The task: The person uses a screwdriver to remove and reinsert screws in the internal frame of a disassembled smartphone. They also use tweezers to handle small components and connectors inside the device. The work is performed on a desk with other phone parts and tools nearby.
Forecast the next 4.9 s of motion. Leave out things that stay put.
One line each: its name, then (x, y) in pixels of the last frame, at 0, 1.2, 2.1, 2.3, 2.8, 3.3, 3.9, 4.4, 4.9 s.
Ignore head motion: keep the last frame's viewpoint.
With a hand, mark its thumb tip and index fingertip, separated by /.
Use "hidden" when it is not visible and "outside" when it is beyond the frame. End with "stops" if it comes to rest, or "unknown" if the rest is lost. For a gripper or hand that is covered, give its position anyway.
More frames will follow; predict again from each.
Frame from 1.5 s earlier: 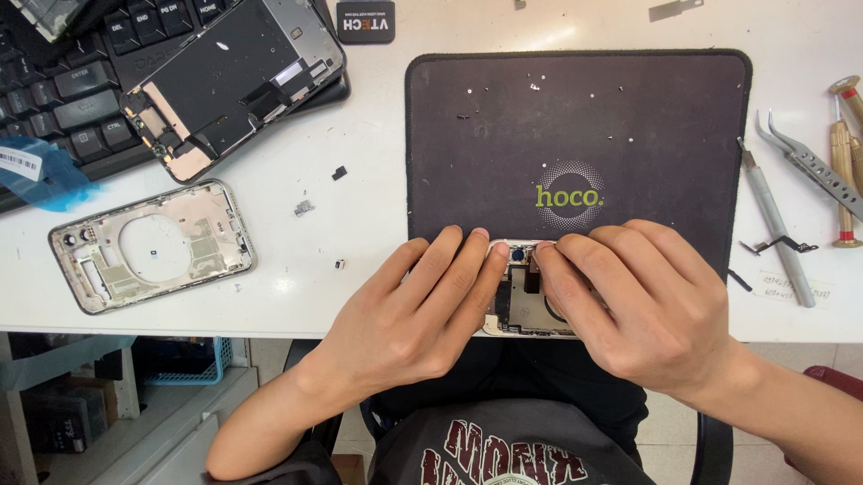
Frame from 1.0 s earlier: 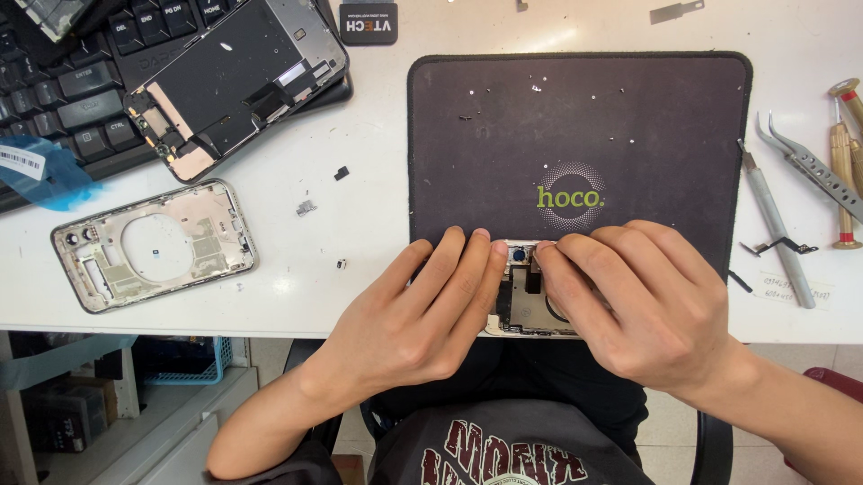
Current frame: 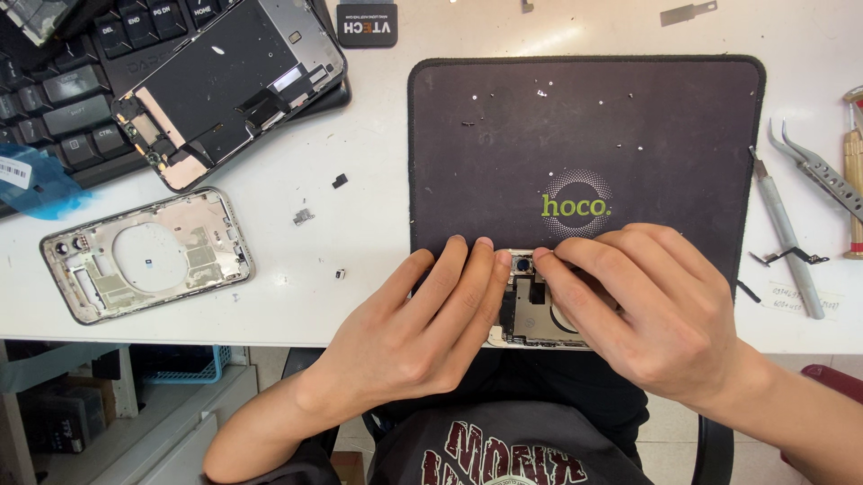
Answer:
right hand: (551, 280)/(546, 251) (556, 282)/(540, 259) (556, 273)/(556, 250) (559, 275)/(556, 250) (576, 262)/(568, 241) (564, 261)/(562, 239) (562, 284)/(554, 263) (576, 285)/(564, 261) (570, 288)/(556, 266)

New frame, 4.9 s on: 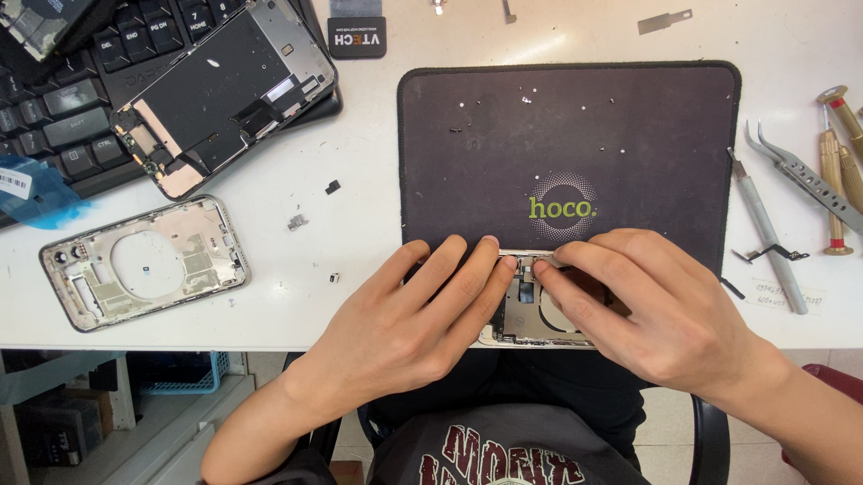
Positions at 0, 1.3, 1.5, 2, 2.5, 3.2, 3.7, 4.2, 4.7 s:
white phone housing with internal components: (568, 299) (566, 297) (565, 296) (566, 298) (591, 290) (599, 282) stops
gold precision screwdriver with black cap: (852, 176) (852, 176) (852, 176) (852, 176) (852, 176) (852, 176) (848, 186) (801, 191) (648, 158)
left hand: (473, 306)/(503, 256) (505, 356)/(482, 231) (503, 357)/(483, 233) (505, 357)/(490, 232) (517, 345)/(514, 236) (520, 336)/(517, 236) (497, 318)/(496, 253) (490, 298)/(491, 239) (487, 298)/(489, 237)
right hand: (558, 289)/(543, 269) (524, 263)/(528, 246) (519, 263)/(524, 249) (529, 261)/(540, 247) outside outside outside outside (627, 174)/(669, 105)

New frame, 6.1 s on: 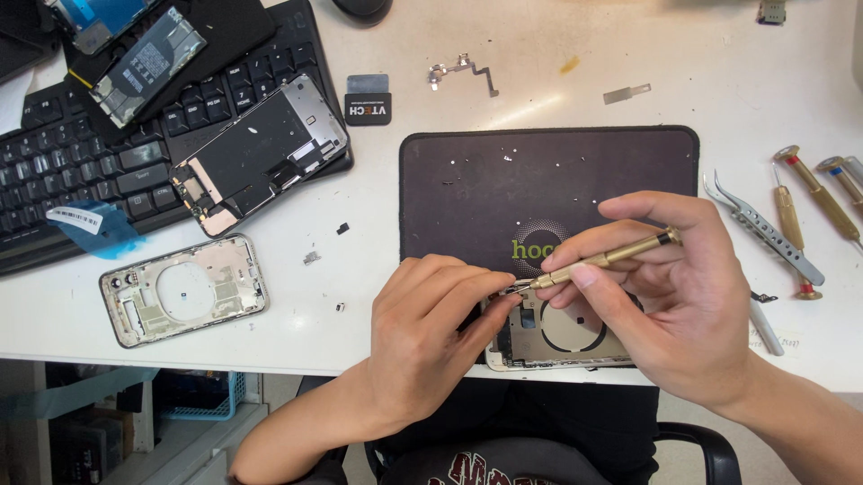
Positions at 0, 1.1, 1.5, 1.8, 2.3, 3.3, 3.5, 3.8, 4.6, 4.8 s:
gold precision screwdriver with black cap: (600, 260) (669, 205) (668, 201) (678, 212) (686, 225) (688, 212) (647, 189) (640, 177) (613, 253) (614, 254)
left hand: (513, 302)/(506, 279) (475, 266)/(486, 235) (465, 274)/(459, 265) (506, 288)/(495, 261) (581, 271)/(573, 244) (489, 267)/(505, 235) (470, 285)/(472, 263) (471, 277)/(476, 259) (510, 298)/(501, 286) (507, 298)/(500, 287)
right hand: (587, 272)/(610, 205) (661, 203)/(707, 157) (658, 200)/(702, 154) (665, 210)/(707, 159) (678, 224)/(722, 173) (682, 219)/(740, 180) (642, 193)/(676, 161) (633, 182)/(660, 147) (597, 252)/(634, 198) (596, 253)/(634, 199)

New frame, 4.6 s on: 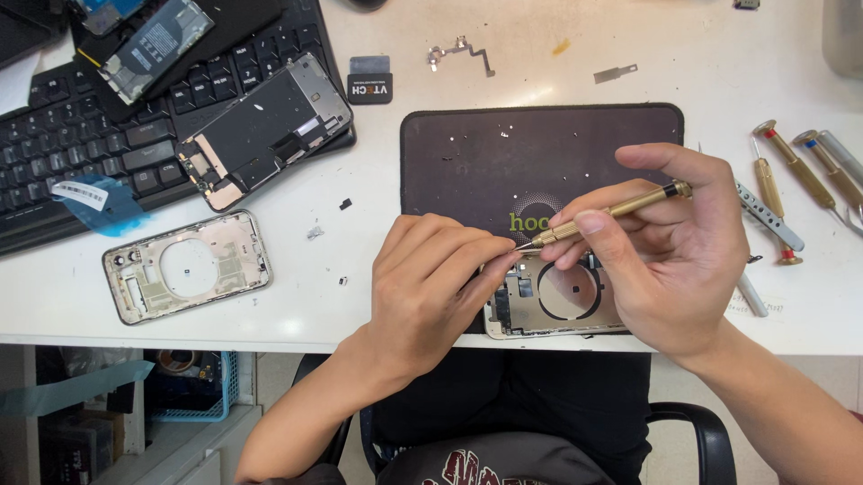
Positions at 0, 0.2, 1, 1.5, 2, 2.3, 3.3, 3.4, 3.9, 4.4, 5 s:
gold precision screwdriver with black cap: (607, 216) (608, 216) (609, 217) (614, 216) (615, 220) (612, 221) (611, 221) (611, 221) (609, 223) (605, 227) (632, 261)
left hand: (511, 260)/(503, 246) (509, 260)/(502, 247) (507, 261)/(504, 249) (511, 262)/(502, 255) (514, 267)/(506, 257) (512, 267)/(506, 257) (512, 266)/(508, 257) (512, 266)/(508, 257) (512, 269)/(508, 260) (510, 266)/(508, 249) (495, 336)/(474, 236)
right hand: (592, 210)/(625, 154) (592, 211)/(625, 155) (596, 213)/(628, 159) (603, 213)/(636, 158) (597, 217)/(630, 160) (596, 219)/(627, 161) (597, 219)/(626, 163) (598, 219)/(626, 162) (595, 221)/(624, 164) (591, 227)/(619, 172) (623, 252)/(663, 226)

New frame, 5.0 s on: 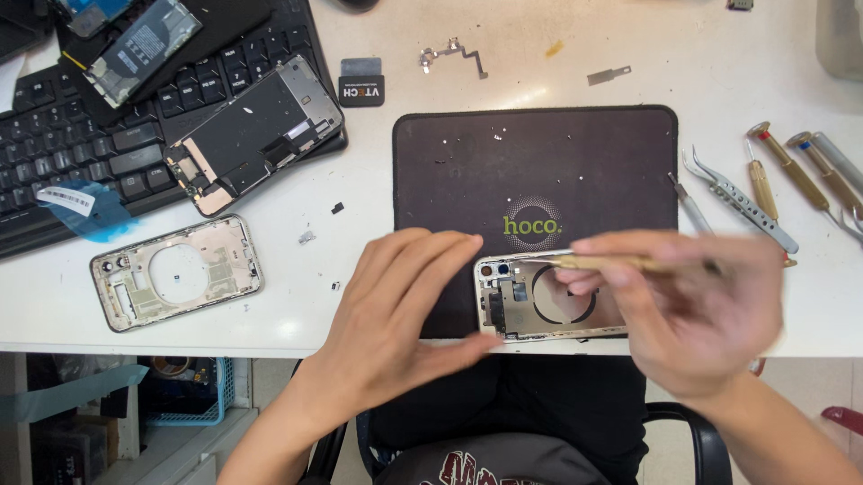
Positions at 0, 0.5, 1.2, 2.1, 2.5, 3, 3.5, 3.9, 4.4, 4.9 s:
white phone housing with internal components: (565, 295) (569, 288) (561, 278) (560, 279) (564, 285) stops
gold precision screwdriver with black cap: (627, 264) (529, 329) (524, 328) (515, 335) (505, 334) (500, 335) (500, 335) (499, 331) (502, 331) (701, 252)
left hand: (489, 341)/(467, 240) (505, 353)/(488, 237) (502, 349)/(485, 231) (497, 354)/(487, 235) (499, 355)/(489, 240) (494, 364)/(484, 242) (489, 362)/(482, 240) (492, 358)/(485, 241) (497, 362)/(486, 242) (507, 355)/(488, 239)
right hand: (617, 256)/(658, 230) (523, 334)/(541, 348) (508, 323)/(522, 330) (492, 320)/(486, 323) (499, 331)/(499, 315) (482, 337)/(491, 310) (491, 341)/(489, 314) (490, 348)/(490, 319) (495, 342)/(495, 319) (656, 239)/(688, 200)

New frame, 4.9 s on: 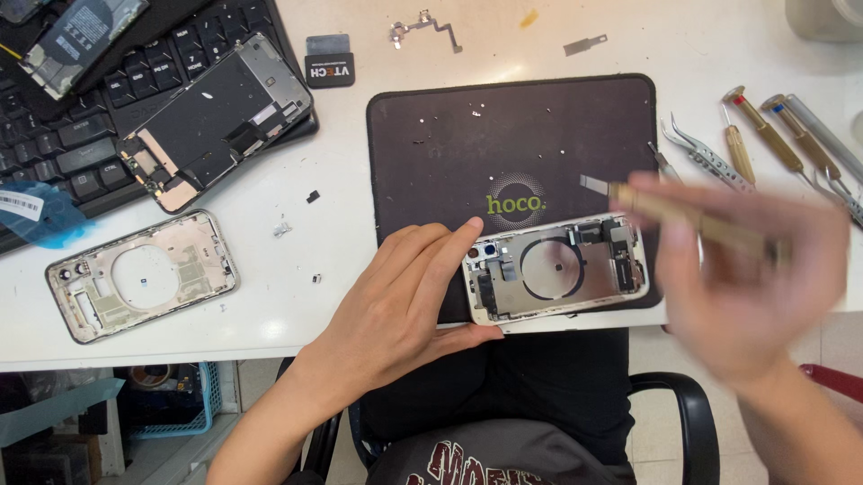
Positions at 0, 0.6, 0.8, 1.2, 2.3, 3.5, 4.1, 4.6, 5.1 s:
white phone housing with internal components: (554, 268) (561, 269) (564, 268) (556, 268) (548, 267) (563, 269) (569, 268) stops
gold precision screwdriver with black cap: (690, 220) (645, 110) (641, 109) (606, 238) (579, 246) (543, 323) (537, 320) stops
left hand: (499, 338)/(472, 221) (498, 341)/(477, 228) (502, 351)/(477, 230) (494, 272)/(475, 234) (486, 265)/(481, 252) (499, 338)/(479, 240) (506, 334)/(475, 245) stops
right hand: (644, 210)/(676, 166) (626, 107)/(660, 69) (621, 106)/(653, 69) (593, 232)/(625, 184) (564, 254)/(580, 200) (535, 327)/(550, 333) (520, 315)/(529, 321) (521, 317)/(530, 324) (512, 320)/(513, 314)

